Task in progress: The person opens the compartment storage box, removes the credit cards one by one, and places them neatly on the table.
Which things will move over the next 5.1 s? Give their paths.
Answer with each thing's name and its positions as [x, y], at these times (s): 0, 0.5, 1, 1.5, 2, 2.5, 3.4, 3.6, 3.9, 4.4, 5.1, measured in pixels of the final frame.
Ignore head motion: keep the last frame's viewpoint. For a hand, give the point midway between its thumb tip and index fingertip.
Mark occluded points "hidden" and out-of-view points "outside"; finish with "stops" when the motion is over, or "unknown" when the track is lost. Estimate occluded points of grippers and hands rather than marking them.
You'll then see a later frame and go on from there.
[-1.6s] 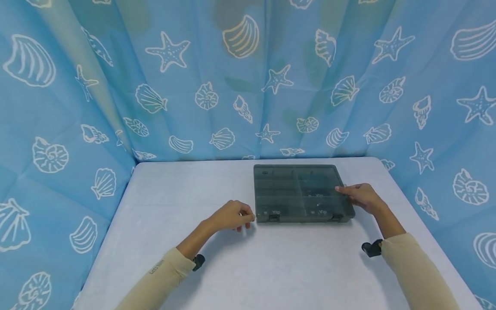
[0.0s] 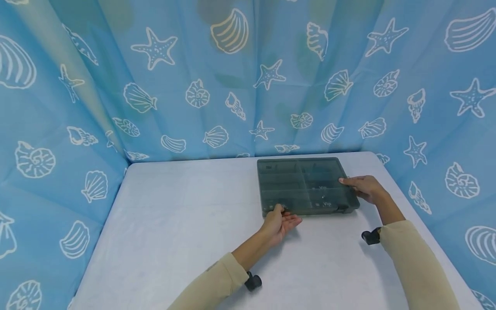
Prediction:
left hand: [289, 208] [289, 209] [289, 210] [289, 209] [292, 210] [292, 212] [293, 216] [310, 222] [335, 221] [350, 210] [347, 210]

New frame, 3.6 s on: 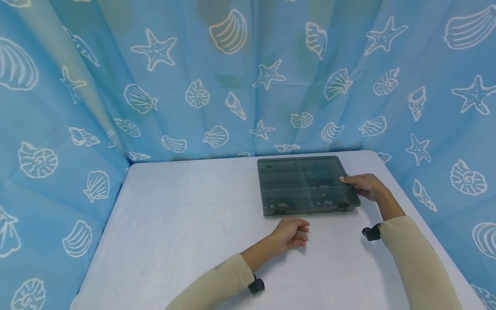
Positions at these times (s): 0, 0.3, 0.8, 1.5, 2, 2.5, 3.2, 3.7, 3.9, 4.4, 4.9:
left hand: [310, 221] [335, 220] [350, 209] [347, 209] [349, 211] [351, 215] [265, 184] [262, 172] [262, 158] [262, 133] [258, 135]
right hand: [345, 179] [346, 179] [346, 180] [345, 180] [346, 180] [347, 180] [353, 188] [359, 173] [368, 155] [363, 125] [350, 129]

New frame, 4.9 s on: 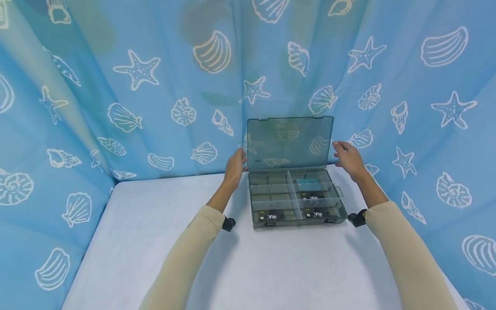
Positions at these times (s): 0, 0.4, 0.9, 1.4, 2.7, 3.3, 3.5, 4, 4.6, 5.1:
black VIP card: [271, 216] [271, 216] [271, 216] [273, 215] [286, 212] [288, 212] [288, 210] [255, 200] [226, 194] [226, 190]
left hand: [247, 149] [249, 172] [265, 192] [269, 191] [287, 204] [287, 205] [282, 203] [248, 193] [221, 188] [218, 186]
right hand: [337, 142] [347, 179] [342, 194] [343, 195] [341, 193] [338, 188] stops

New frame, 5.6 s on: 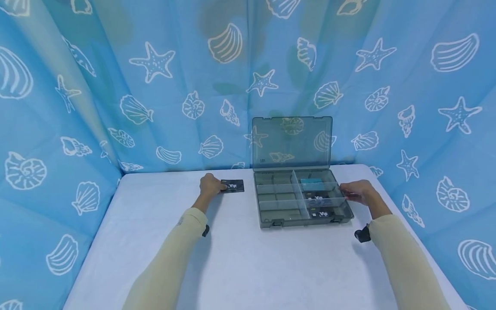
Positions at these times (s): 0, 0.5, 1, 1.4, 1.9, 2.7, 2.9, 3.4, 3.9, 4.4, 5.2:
black VIP card: [322, 214] [322, 214] [322, 214] [322, 214] [322, 214] [322, 214] [322, 214] [329, 213] [334, 209] [333, 208] [305, 183]
left hand: [227, 184] [227, 183] [227, 184] [228, 185] [242, 171] [314, 189] [316, 188] [315, 191] [331, 198] [334, 205] [297, 185]

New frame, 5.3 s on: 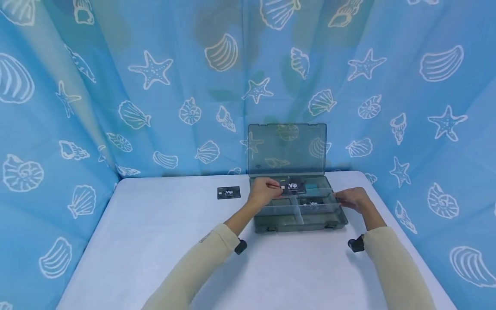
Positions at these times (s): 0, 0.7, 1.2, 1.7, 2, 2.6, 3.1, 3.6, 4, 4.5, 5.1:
black VIP card: [292, 187] [233, 196] [229, 207] stops
left hand: [284, 188] [227, 196] [222, 202] [223, 200] [223, 200] [222, 200] [228, 190] [228, 196] [231, 195] stops

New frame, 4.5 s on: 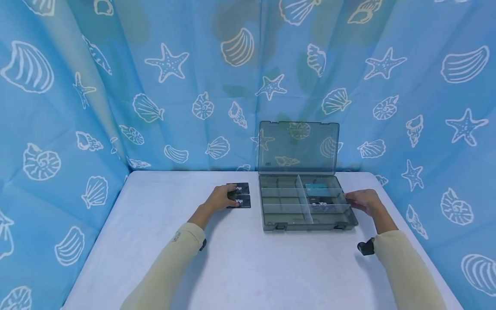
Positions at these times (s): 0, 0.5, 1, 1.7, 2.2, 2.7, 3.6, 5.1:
gray translucent compartment storage box: [305, 199] [305, 199] [305, 199] [303, 206] [303, 209] stops
black VIP card: [322, 203] [322, 203] [322, 203] [322, 203] [322, 203] [331, 213] [331, 213] [275, 193]
left hand: [242, 193] [242, 194] [251, 176] [287, 198] [312, 189] [315, 190] [313, 187] [265, 187]
right hand: [348, 195] [348, 194] [348, 194] [346, 201] [346, 206] stops

